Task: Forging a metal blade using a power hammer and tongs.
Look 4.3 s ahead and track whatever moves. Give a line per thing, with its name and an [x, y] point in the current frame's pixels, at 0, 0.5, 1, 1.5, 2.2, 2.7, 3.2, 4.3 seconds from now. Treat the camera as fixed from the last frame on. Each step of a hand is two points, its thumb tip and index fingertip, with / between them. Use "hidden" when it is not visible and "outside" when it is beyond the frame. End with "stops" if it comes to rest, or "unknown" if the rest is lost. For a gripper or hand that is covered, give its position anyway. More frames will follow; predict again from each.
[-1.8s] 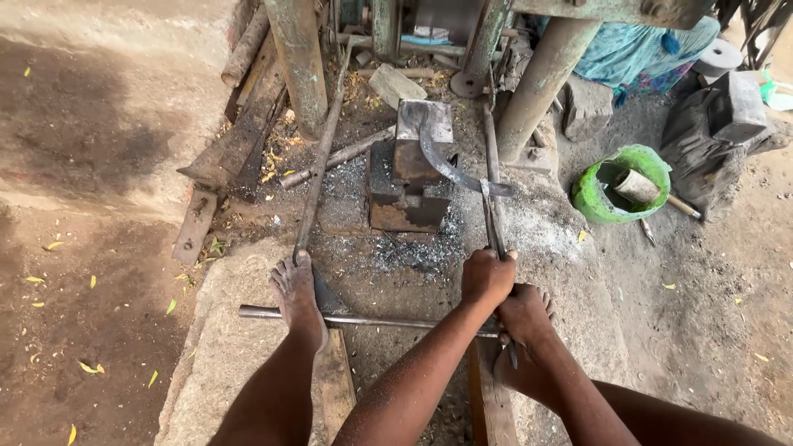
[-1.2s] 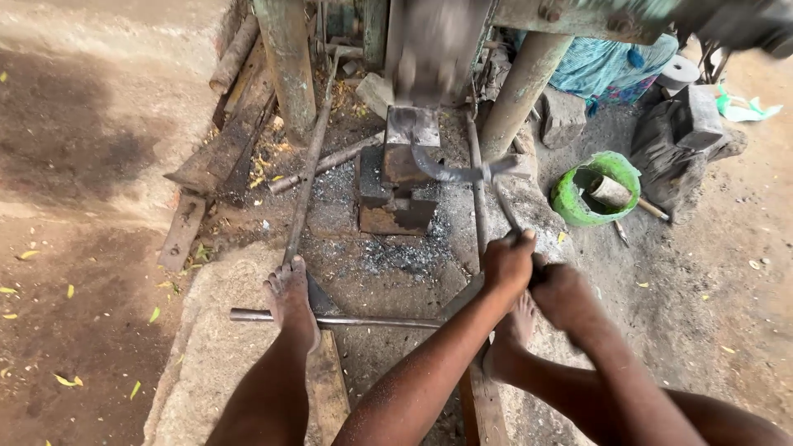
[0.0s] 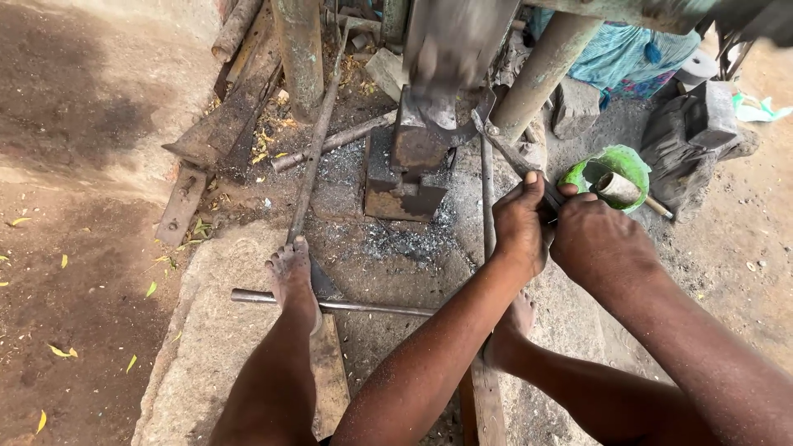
long metal tongs: [520, 167] [520, 166] [511, 211] [492, 230] [413, 219] [404, 204] [409, 213] [419, 205]
dark curved sickle blade: [456, 134] [456, 134] [455, 153] [442, 160] [416, 155] [415, 133] [428, 141] [443, 135]
left hand: [534, 173]/[554, 177] [533, 172]/[552, 178] [531, 222]/[533, 231] [509, 249]/[501, 266] [432, 216]/[428, 238] [415, 211]/[419, 221] [417, 225]/[418, 235] [428, 214]/[428, 225]
right hand: [572, 226]/[583, 217] [569, 225]/[581, 221] [526, 269]/[530, 283] [497, 296]/[500, 298] [419, 292]/[420, 303] [412, 270]/[412, 273] [405, 280]/[406, 283] [420, 270]/[417, 275]

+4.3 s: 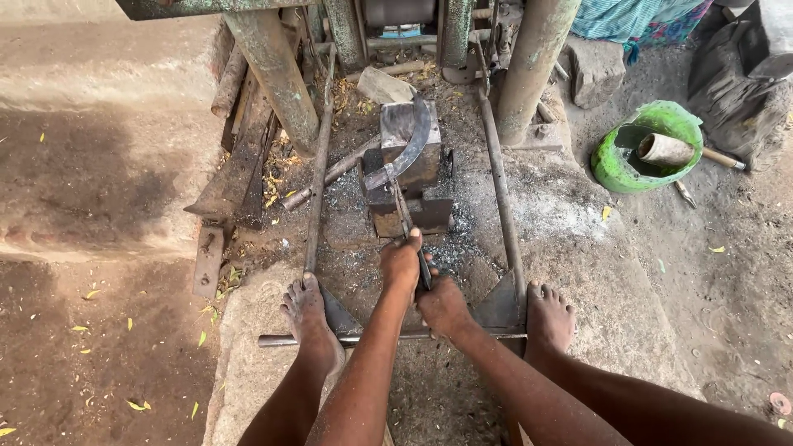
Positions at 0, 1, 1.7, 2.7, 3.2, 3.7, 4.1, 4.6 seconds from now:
long metal tongs: [406, 223] [424, 223] [420, 203] [416, 236] [421, 232] [427, 221] [430, 217] [430, 212]
dark curved sickle blade: [415, 146] [415, 145] [395, 147] [402, 156] [406, 156] [419, 138] stops
left hand: [417, 230]/[422, 240] [450, 247]/[446, 257] [449, 223]/[445, 237] [442, 257]/[440, 272] [446, 253]/[443, 269] [452, 240]/[447, 247] [455, 238]/[447, 254] [455, 231]/[450, 244]
right hand: [417, 291]/[417, 296] [437, 280]/[444, 295] [442, 261]/[452, 273] [443, 297]/[443, 307] [441, 293]/[445, 307] [443, 279]/[448, 292] [445, 277]/[454, 290] [447, 271]/[452, 283]

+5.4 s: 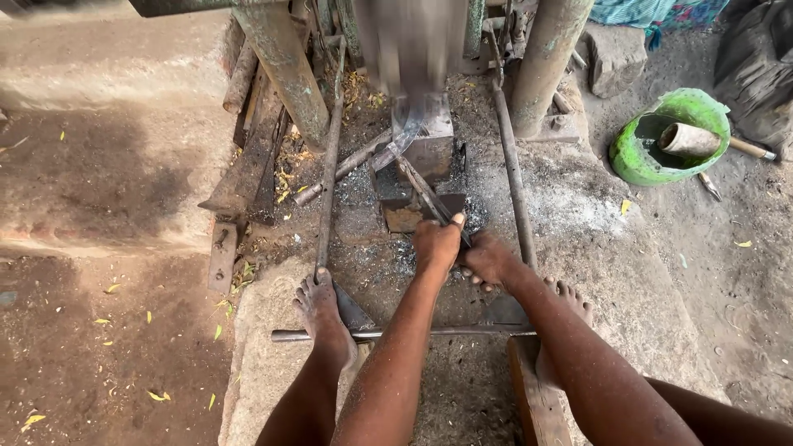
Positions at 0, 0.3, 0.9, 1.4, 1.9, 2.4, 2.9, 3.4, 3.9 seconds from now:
long metal tongs: [430, 198] [423, 213] [422, 231] [428, 213] [434, 204] [433, 206] [425, 214] [416, 220] [412, 232]
dark curved sickle blade: [410, 128] [409, 135] [421, 145] [424, 133] [424, 137] [426, 131] [428, 131] [424, 142] [428, 142]
left hand: [460, 217]/[455, 232] [451, 232]/[447, 246] [444, 255]/[441, 270] [452, 237]/[449, 249] [459, 228]/[453, 244] [457, 228]/[451, 246] [447, 240]/[442, 247] [432, 254]/[427, 263] [428, 263]/[421, 272]
right hand: [455, 261]/[459, 270] [446, 277]/[452, 288] [433, 293]/[439, 308] [445, 277]/[448, 289] [450, 270]/[455, 283] [450, 272]/[452, 283] [435, 278]/[439, 290] [419, 284]/[424, 300] [412, 291]/[416, 305]

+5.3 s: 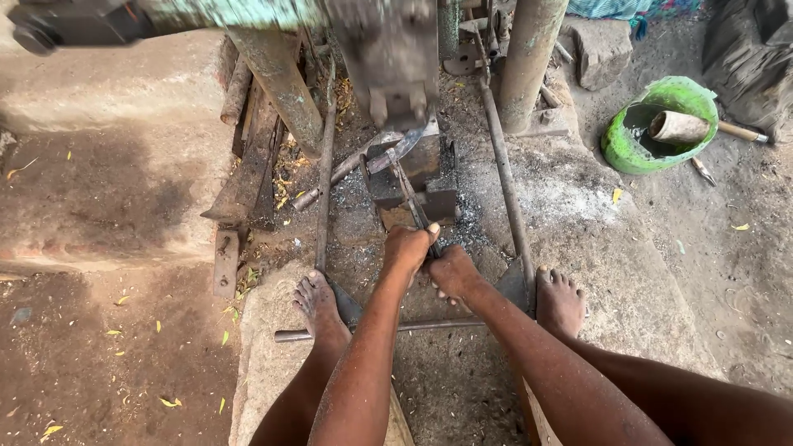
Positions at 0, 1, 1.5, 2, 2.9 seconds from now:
long metal tongs: [415, 207] [413, 184] [406, 187] [400, 218] [560, 230]
dark curved sickle blade: [410, 140] [397, 119] [381, 135] [395, 147] [561, 179]
left hand: [436, 230]/[432, 243] [439, 203]/[435, 219] [435, 203]/[429, 218] [426, 243]/[423, 257] [355, 319]/[349, 318]
right hand: [424, 268]/[429, 282] [436, 245]/[441, 255] [431, 248]/[435, 256] [420, 285]/[421, 294] [559, 257]/[561, 268]

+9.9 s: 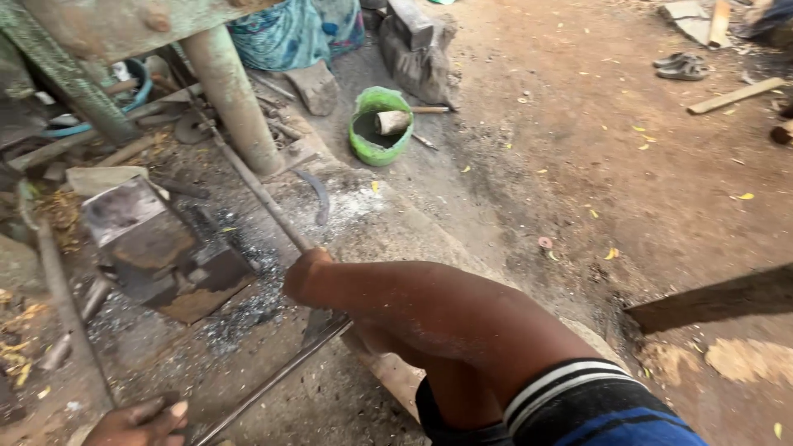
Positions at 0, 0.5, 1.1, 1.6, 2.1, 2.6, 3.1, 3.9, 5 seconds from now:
long metal tongs: hidden hidden [362, 223] [355, 215] [346, 206] [286, 228] [230, 251] stops
red-hot curved blade: hidden [309, 180] [309, 180] [309, 180] [300, 189] [233, 168] [98, 202] [105, 194] [114, 195]
left hand: [176, 411]/[174, 405] [171, 435]/[163, 437] outside unknown
right hand: [313, 306]/[306, 298] [362, 274]/[360, 268] [366, 247]/[361, 243] [369, 227]/[352, 222] [356, 214]/[341, 220] [302, 258]/[301, 260] [273, 278]/[272, 273] [264, 271]/[275, 260] [247, 285]/[254, 283]

